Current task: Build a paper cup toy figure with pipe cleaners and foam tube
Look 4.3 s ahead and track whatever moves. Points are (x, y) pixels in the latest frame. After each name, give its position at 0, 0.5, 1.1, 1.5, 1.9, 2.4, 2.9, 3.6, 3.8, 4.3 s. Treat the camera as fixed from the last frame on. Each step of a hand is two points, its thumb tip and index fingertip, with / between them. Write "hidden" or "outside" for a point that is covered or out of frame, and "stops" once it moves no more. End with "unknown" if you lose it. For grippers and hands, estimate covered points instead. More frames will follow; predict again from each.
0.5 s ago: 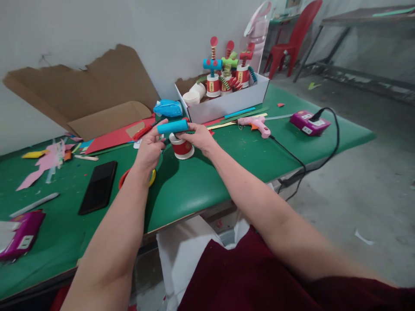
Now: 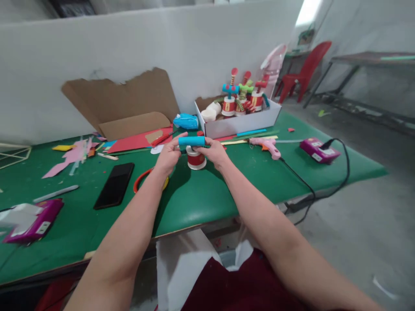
left hand: (182, 154)/(189, 134) (183, 155)/(193, 136) (183, 155)/(193, 137) (183, 155)/(193, 136) (183, 155)/(194, 136) (184, 154)/(194, 135) (184, 154)/(194, 137) (183, 155)/(193, 136) (183, 155)/(193, 135) (176, 148)/(181, 138)

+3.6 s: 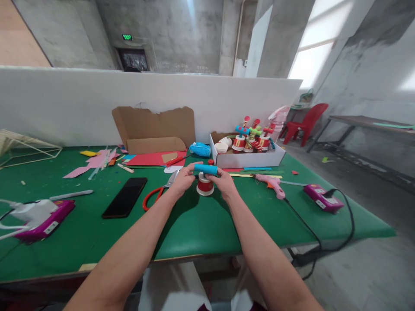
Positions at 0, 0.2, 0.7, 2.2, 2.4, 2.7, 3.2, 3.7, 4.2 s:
left hand: (193, 180)/(205, 165) (194, 180)/(205, 163) (189, 173)/(195, 165) (192, 186)/(198, 188) (190, 183)/(193, 187) (188, 182)/(194, 183) (186, 184)/(193, 185) (187, 179)/(195, 178) (195, 162)/(196, 158)

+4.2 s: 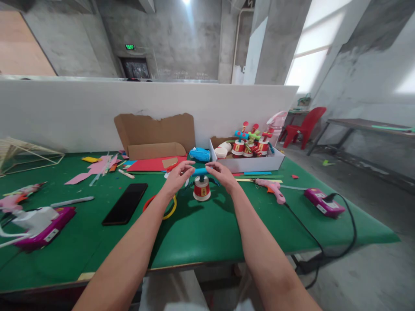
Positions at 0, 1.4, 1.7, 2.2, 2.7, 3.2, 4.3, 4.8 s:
left hand: (195, 167)/(195, 164) (197, 168)/(195, 168) (197, 169)/(194, 168) (197, 170)/(194, 168) (198, 169)/(194, 168) (188, 161)/(191, 165) (182, 162)/(186, 166) (183, 161)/(187, 165)
right hand: (205, 168)/(205, 167) (204, 167)/(204, 164) (204, 167)/(204, 164) (204, 167)/(204, 163) (204, 167)/(205, 162) (224, 156)/(216, 160) unknown

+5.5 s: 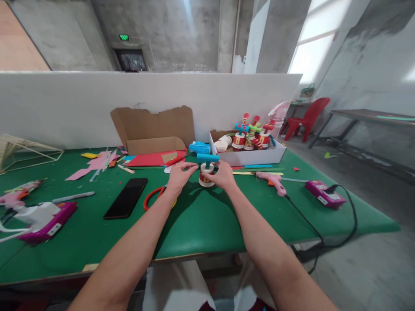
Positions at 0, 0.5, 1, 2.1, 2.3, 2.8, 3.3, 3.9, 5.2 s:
left hand: (198, 166)/(197, 165) (202, 168)/(200, 167) (200, 168)/(198, 169) (176, 160)/(174, 161) (170, 160)/(169, 161) (157, 158)/(156, 159) (173, 161)/(173, 163) (184, 160)/(187, 163) (189, 160)/(192, 166)

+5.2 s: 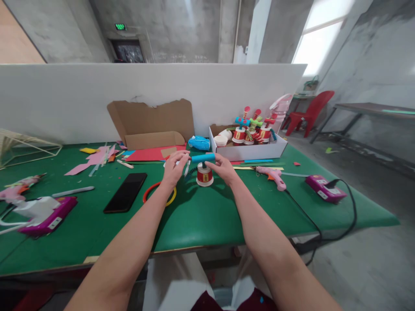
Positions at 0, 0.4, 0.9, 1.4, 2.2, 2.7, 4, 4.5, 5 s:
right hand: (204, 161)/(203, 158) (206, 163)/(203, 162) (207, 164)/(204, 164) (207, 164)/(204, 165) (207, 165)/(203, 164) (209, 159)/(206, 158) (230, 145)/(224, 157) (215, 156)/(214, 158) (213, 156)/(212, 158)

